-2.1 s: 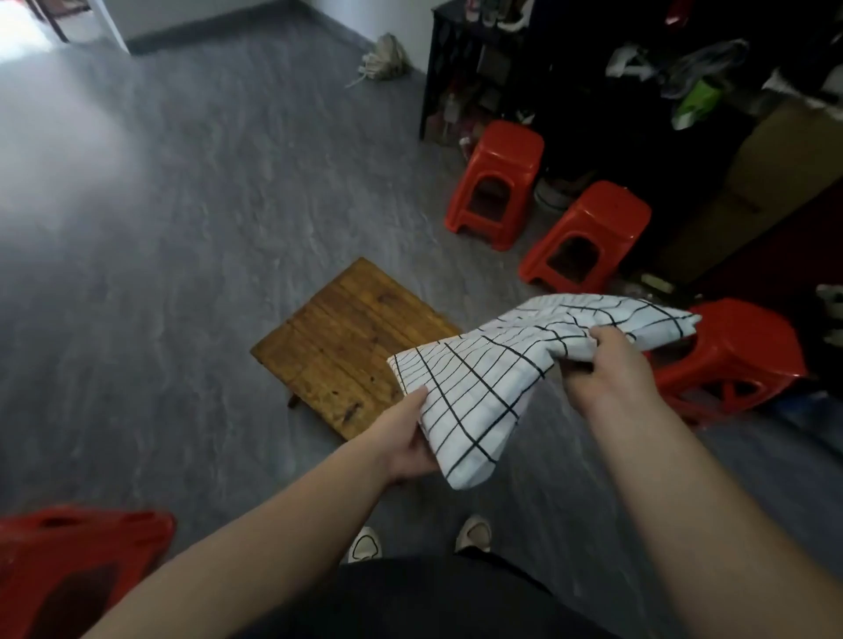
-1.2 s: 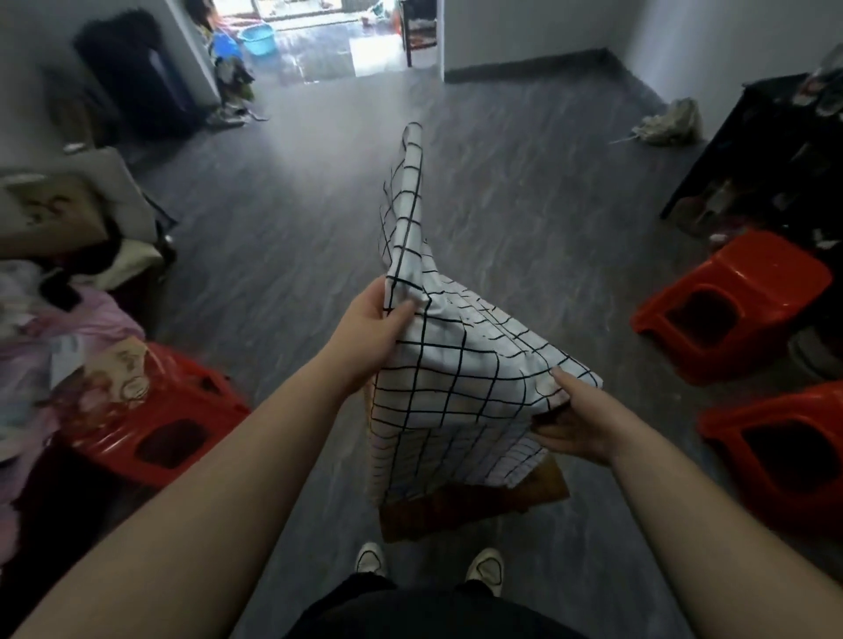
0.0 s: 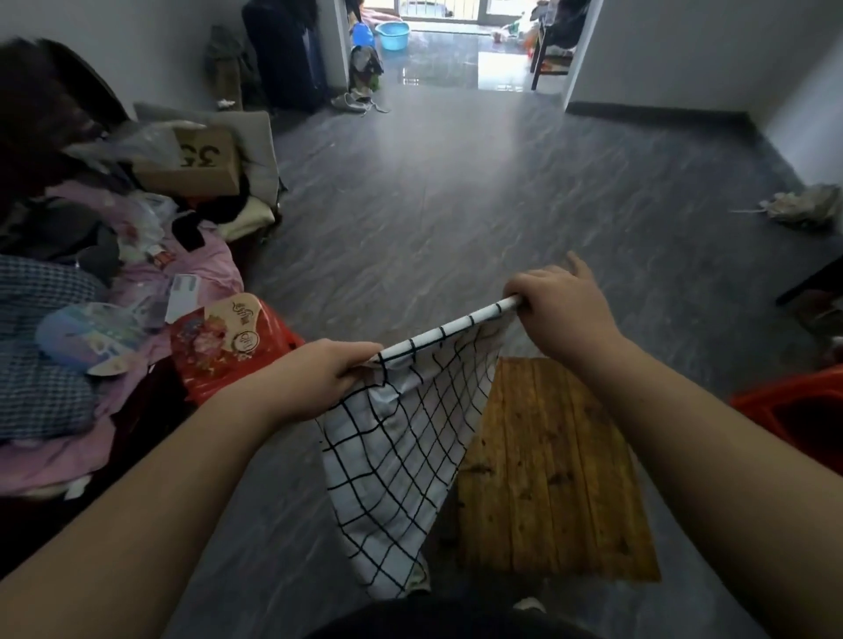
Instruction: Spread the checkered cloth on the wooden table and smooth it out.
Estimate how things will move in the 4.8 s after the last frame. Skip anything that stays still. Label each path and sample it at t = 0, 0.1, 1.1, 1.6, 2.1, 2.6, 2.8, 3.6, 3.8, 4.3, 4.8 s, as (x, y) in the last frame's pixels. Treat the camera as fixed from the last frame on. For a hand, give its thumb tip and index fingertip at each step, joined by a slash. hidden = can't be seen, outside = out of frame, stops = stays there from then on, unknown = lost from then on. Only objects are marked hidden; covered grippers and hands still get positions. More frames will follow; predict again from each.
white checkered cloth: (406, 428) (397, 420) (460, 433) (444, 421) (414, 422) (416, 420) (436, 422) (464, 412) (442, 410) (402, 406) (361, 393)
left hand: (373, 371)/(388, 370) (352, 364)/(364, 359) (459, 365)/(442, 372) (414, 378)/(412, 384) (379, 392)/(377, 367) (434, 359)/(429, 329) (447, 371)/(464, 348) (350, 348)/(367, 352) (329, 353)/(324, 348) (293, 370)/(285, 364) (253, 336)/(262, 329)
right hand: (518, 299)/(511, 304) (509, 302)/(502, 308) (511, 364)/(518, 322) (466, 378)/(461, 343) (468, 369)/(460, 361) (481, 370)/(473, 361) (494, 381)/(483, 369) (560, 371)/(551, 372) (531, 363)/(527, 360) (500, 319)/(486, 314) (472, 273)/(465, 269)

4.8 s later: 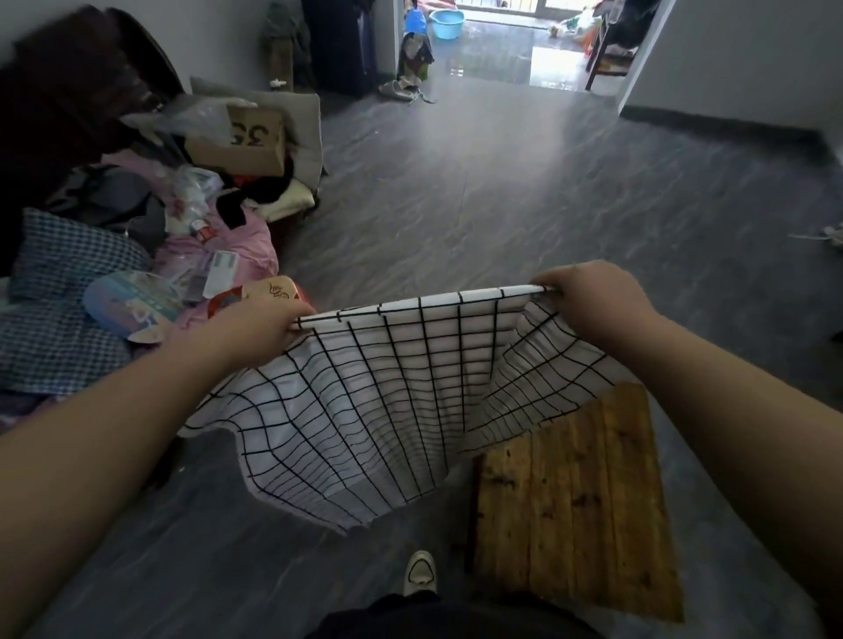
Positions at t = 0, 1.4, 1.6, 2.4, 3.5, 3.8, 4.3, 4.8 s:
white checkered cloth: (408, 402) hidden (725, 239) (699, 324) (688, 385) (682, 441) (665, 549) (604, 550)

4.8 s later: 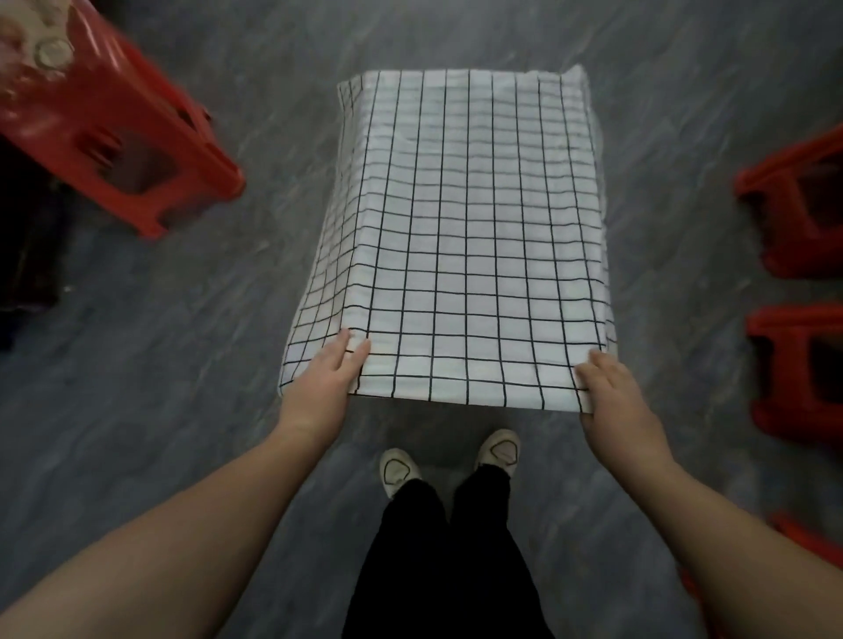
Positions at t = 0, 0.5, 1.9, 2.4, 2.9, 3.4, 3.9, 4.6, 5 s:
white checkered cloth: (464, 237) (486, 260) (495, 190) (500, 181) (492, 196) (503, 189) (491, 204) (493, 202) (490, 209)
left hand: (328, 386)/(364, 338) (386, 416)/(395, 375) (562, 300)/(566, 255) (564, 291)/(565, 261) (571, 286)/(576, 252) (586, 315)/(579, 266) (564, 337)/(565, 285) (568, 332)/(570, 282) (568, 330)/(570, 280)
right hand: (595, 414)/(580, 369) (523, 421)/(516, 383) (607, 274)/(614, 278) (607, 272)/(593, 277) (601, 317)/(599, 320) (611, 320)/(613, 298) (607, 352)/(588, 345) (577, 348)/(584, 316) (588, 373)/(617, 338)

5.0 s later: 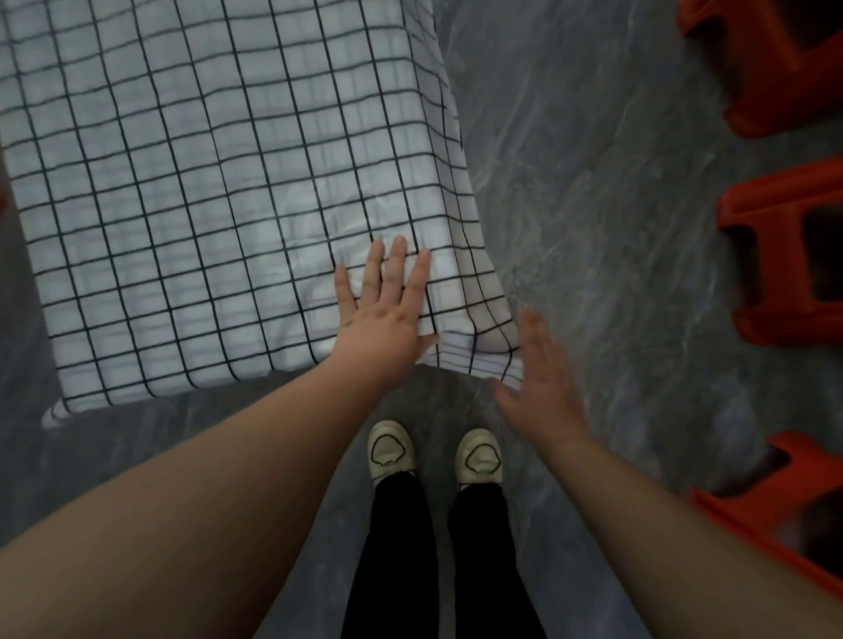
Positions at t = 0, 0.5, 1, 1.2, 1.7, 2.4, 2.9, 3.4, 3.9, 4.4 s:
white checkered cloth: (230, 152) (230, 165) (221, 158) (224, 154) (228, 154) (210, 154) (205, 151) (159, 157) (156, 155) (157, 163)
left hand: (441, 325)/(418, 244) (441, 327)/(416, 245) (417, 333)/(414, 250) (417, 332)/(414, 249) (403, 326)/(413, 247) (380, 333)/(380, 247) (314, 358)/(293, 281) (131, 417)/(41, 348) (105, 424)/(114, 384) (137, 424)/(136, 438)
right hand: (493, 375)/(525, 312) (482, 352)/(503, 283) (484, 357)/(480, 325) (495, 355)/(491, 327) (456, 343)/(481, 277) (437, 335)/(413, 246) (423, 342)/(382, 275) (181, 379)/(125, 322) (197, 401)/(138, 334) (210, 408)/(158, 331)

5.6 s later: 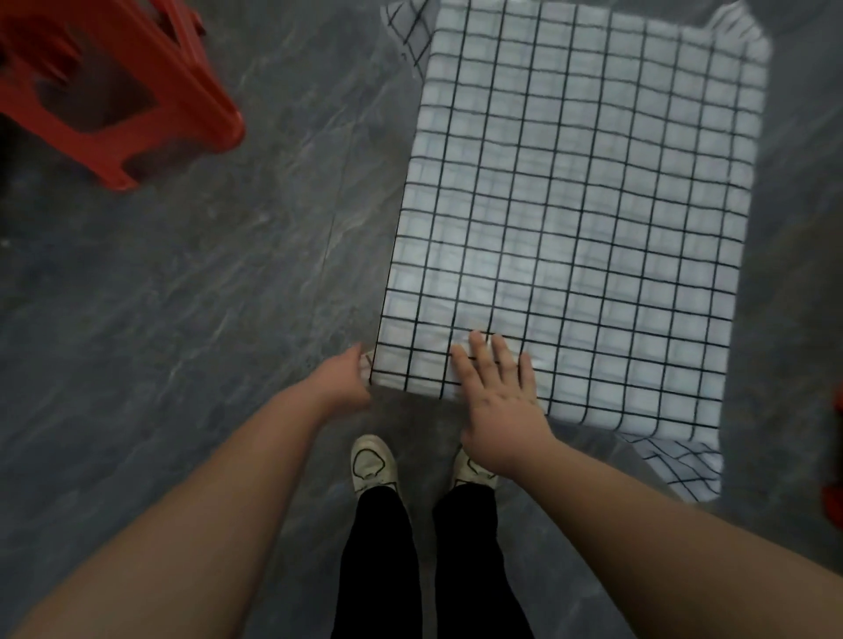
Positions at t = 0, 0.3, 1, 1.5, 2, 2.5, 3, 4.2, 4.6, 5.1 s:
white checkered cloth: (569, 217) (576, 235) (573, 240) (575, 187) (579, 178) (576, 195) (551, 181) (559, 189) (560, 192) (572, 222)
left hand: (370, 391)/(365, 344) (406, 339)/(410, 277) (414, 162)/(391, 156) (448, 7)/(441, 24) outside outside (617, 26)/outside (768, 63)/(740, 64) (762, 68)/(762, 33) (737, 134)/(732, 85)
right hand: (463, 414)/(459, 340) (487, 371)/(474, 325) (494, 197)/(493, 188) (452, 66)/(478, 31) (450, 83)/(475, 52) (442, 62)/(478, 18) (665, 57)/(677, 35) (760, 87)/(729, 97) (750, 100)/(765, 82) (785, 182)/(808, 137)

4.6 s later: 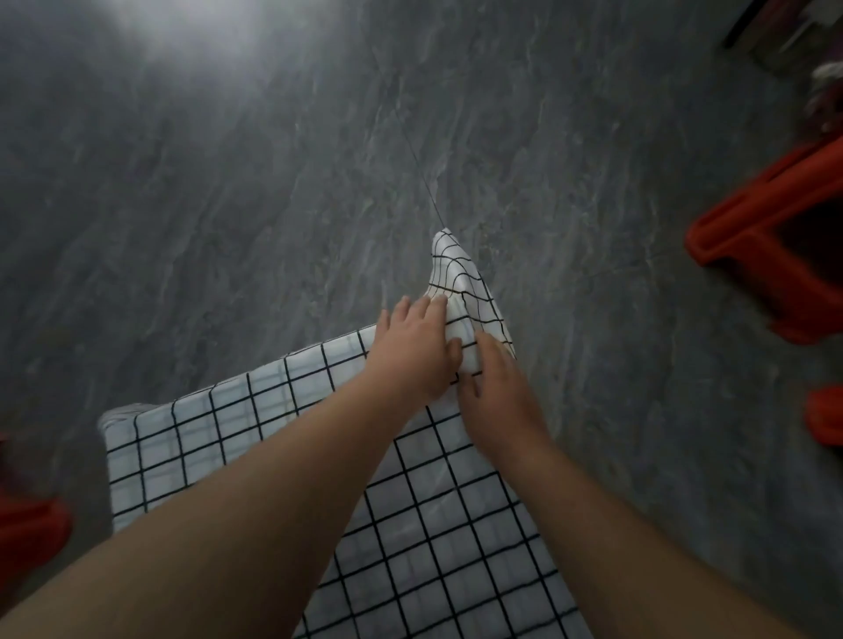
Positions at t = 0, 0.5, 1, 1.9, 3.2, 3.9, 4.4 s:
white checkered cloth: (349, 534) (360, 609) (360, 609) (360, 609) (338, 586) (349, 582) (349, 595)
left hand: (454, 333)/(439, 291) (439, 499)/(409, 430) outside (599, 362)/(508, 330) (467, 302)/(442, 298) (463, 309)/(446, 301) (461, 318)/(448, 308)
right hand: (464, 369)/(472, 331) (526, 520)/(521, 441) outside (685, 322)/(618, 267) (490, 265)/(482, 291) (521, 247)/(516, 242) (476, 308)/(456, 310)

